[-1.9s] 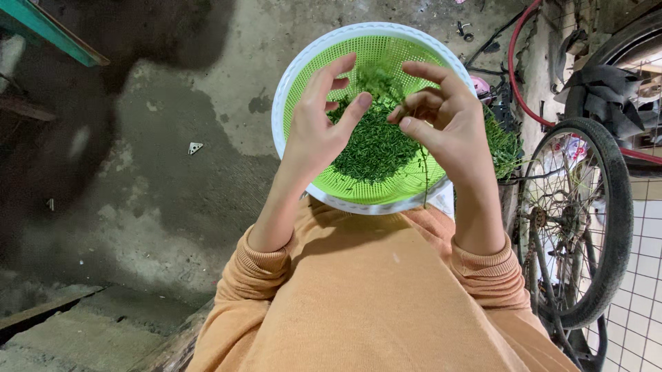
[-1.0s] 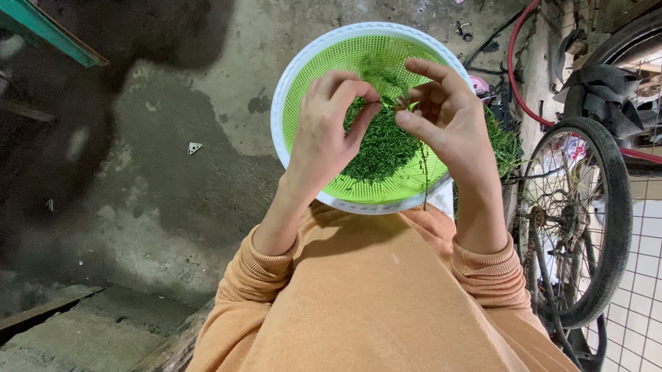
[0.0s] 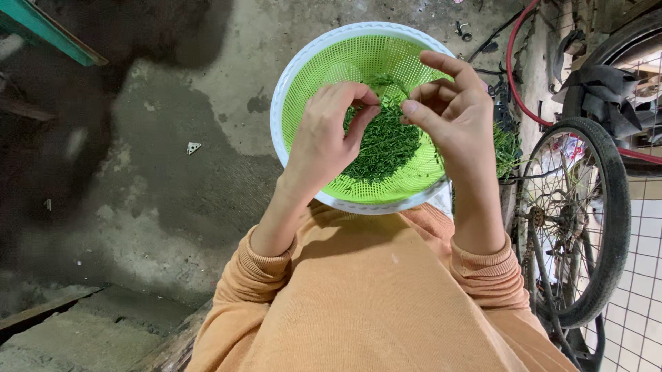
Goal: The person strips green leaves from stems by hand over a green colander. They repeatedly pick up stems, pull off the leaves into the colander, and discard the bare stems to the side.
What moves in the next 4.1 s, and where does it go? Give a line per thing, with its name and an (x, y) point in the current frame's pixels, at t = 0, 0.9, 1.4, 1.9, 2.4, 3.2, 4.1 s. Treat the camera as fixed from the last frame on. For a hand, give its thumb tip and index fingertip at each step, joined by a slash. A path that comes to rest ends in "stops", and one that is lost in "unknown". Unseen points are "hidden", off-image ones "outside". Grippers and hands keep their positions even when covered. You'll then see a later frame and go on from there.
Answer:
thin leafy stem: (405, 100) (414, 94) (441, 82) (405, 100) (393, 113) (389, 111) (382, 114)
left hand: (374, 110)/(370, 101) (386, 116)/(379, 100) (346, 99)/(344, 97) (383, 114)/(379, 109) (372, 110)/(366, 79) (360, 105)/(364, 87) (363, 120)/(368, 97)
right hand: (406, 106)/(425, 57) (412, 102)/(434, 64) (439, 90)/(462, 59) (402, 110)/(426, 65) (393, 122)/(407, 67) (390, 122)/(402, 71) (384, 126)/(395, 74)

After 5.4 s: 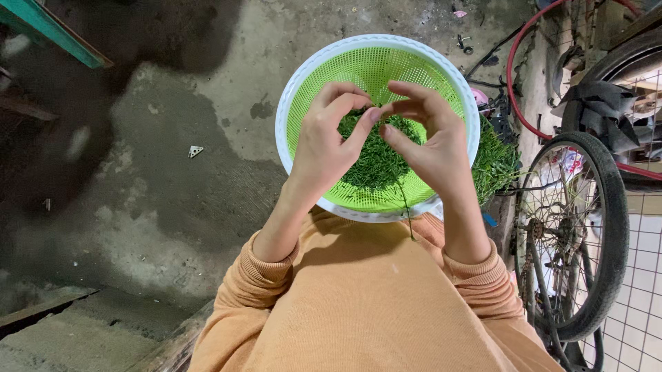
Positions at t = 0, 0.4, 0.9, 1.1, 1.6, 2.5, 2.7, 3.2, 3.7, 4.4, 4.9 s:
thin leafy stem: (381, 122) (389, 126) (402, 123) (417, 116) (410, 117) (401, 112) (402, 112) (401, 112) (407, 112) stops
left hand: (376, 113)/(368, 106) (385, 123)/(378, 99) (350, 97)/(348, 95) (340, 98)/(336, 76) (385, 120)/(387, 123) (390, 115)/(391, 108) (383, 107)/(385, 104) (381, 112)/(383, 108) (376, 106)/(380, 100) (381, 111)/(380, 108) (359, 95)/(359, 91)
right hand: (385, 132)/(396, 86) (387, 127)/(403, 85) (409, 120)/(420, 88) (419, 115)/(442, 77) (420, 107)/(434, 73) (404, 117)/(419, 76) (404, 119)/(420, 77) (400, 123)/(414, 82) (407, 120)/(425, 73) (396, 123)/(419, 71) (412, 122)/(430, 67)

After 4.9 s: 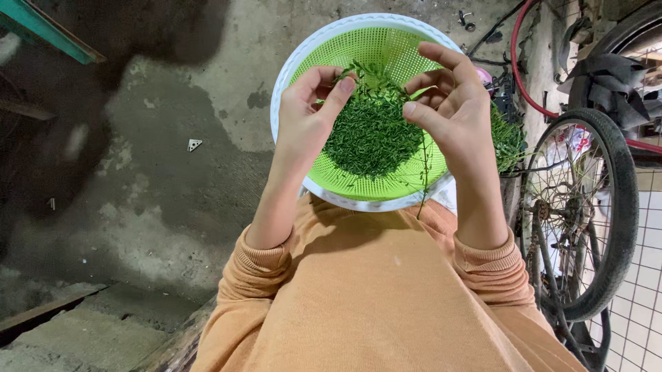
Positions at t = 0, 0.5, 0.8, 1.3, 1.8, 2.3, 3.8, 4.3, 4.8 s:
thin leafy stem: (403, 98) (401, 97) (402, 98) (408, 98) (408, 98) (457, 83) (391, 105) (404, 121) (398, 108)
left hand: (350, 82)/(351, 78) (369, 96)/(365, 85) (354, 89)/(351, 86) (325, 66)/(327, 82) (378, 105)/(374, 93) (323, 90)/(324, 83) (369, 100)/(363, 98) (360, 90)/(351, 92) (361, 91)/(353, 91)
right hand: (407, 107)/(424, 48) (403, 104)/(421, 53) (403, 106)/(423, 54) (411, 105)/(426, 55) (409, 105)/(423, 56) (461, 85)/(478, 41) (393, 112)/(406, 57) (400, 113)/(407, 65) (394, 109)/(406, 63)

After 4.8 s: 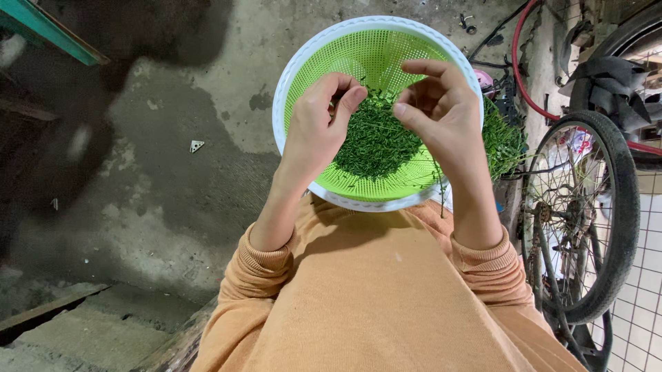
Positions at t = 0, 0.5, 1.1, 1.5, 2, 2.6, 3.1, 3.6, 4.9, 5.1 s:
thin leafy stem: (399, 110) (404, 110) (417, 110) (407, 110) (407, 116) (376, 100) (327, 67) (321, 64) (353, 69) (344, 65)
left hand: (363, 92)/(355, 92) (379, 108)/(373, 104) (328, 75)/(333, 78) (386, 112)/(384, 95) (344, 81)/(352, 78) (359, 94)/(356, 83) (300, 57)/(306, 60) (278, 51)/(293, 55) (357, 90)/(349, 81) (370, 93)/(362, 85)
right hand: (396, 110)/(408, 65) (405, 110)/(415, 62) (419, 108)/(425, 69) (408, 112)/(417, 68) (444, 86)/(457, 51) (386, 111)/(387, 97) (421, 92)/(420, 82) (497, 70)/(499, 53) (393, 105)/(386, 93) (392, 108)/(385, 97)

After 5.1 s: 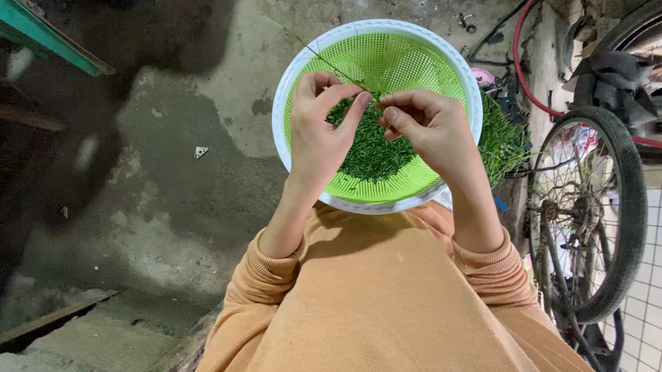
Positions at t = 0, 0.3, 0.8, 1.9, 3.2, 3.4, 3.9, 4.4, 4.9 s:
thin leafy stem: (341, 72) (400, 73) hidden hidden hidden hidden hidden hidden hidden
bunch of leafy green stems: (502, 141) (502, 141) (502, 141) (502, 141) (503, 137) (503, 137) (527, 144) (500, 94) (409, 112)
left hand: (368, 99)/(359, 92) (352, 100)/(348, 93) (371, 119)/(359, 119) (400, 127)/(402, 114) (395, 130)/(397, 117) (396, 130)/(398, 117) (393, 127)/(394, 113) (367, 116)/(341, 72) (354, 128)/(322, 95)
right hand: (390, 112)/(383, 102) (427, 90)/(419, 81) (415, 98)/(413, 80) (512, 154)/(523, 137) (495, 149)/(506, 147) (510, 146)/(516, 145) (575, 146)/(569, 140) (525, 44)/(515, 29) (447, 79)/(432, 59)

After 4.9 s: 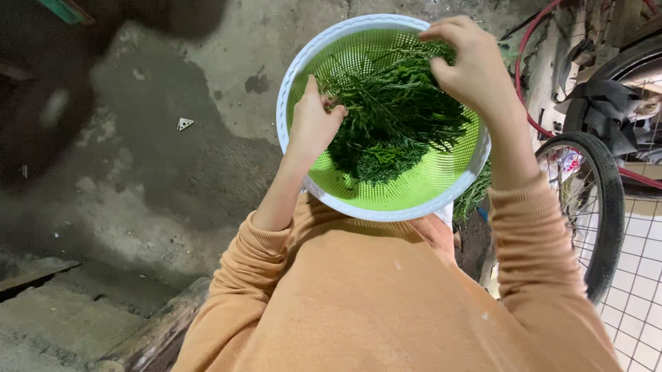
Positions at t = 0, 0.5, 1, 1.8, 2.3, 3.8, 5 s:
bunch of leafy green stems: (398, 95) (405, 78) (418, 50) stops
light green leafy sprig: hidden hidden (393, 133) (407, 74) (403, 73) (397, 74) (391, 70)
left hand: (341, 110)/(308, 74) (326, 110)/(313, 44) (372, 132)/(379, 99) (383, 103)/(386, 88) (390, 107)/(376, 91) (375, 98)/(356, 83) (372, 92)/(351, 81)
right hand: (438, 61)/(424, 38) (384, 149)/(368, 148) (400, 131)/(390, 127) (426, 90)/(422, 63) (414, 93)/(412, 78) (394, 99)/(395, 94) (418, 107)/(417, 89)

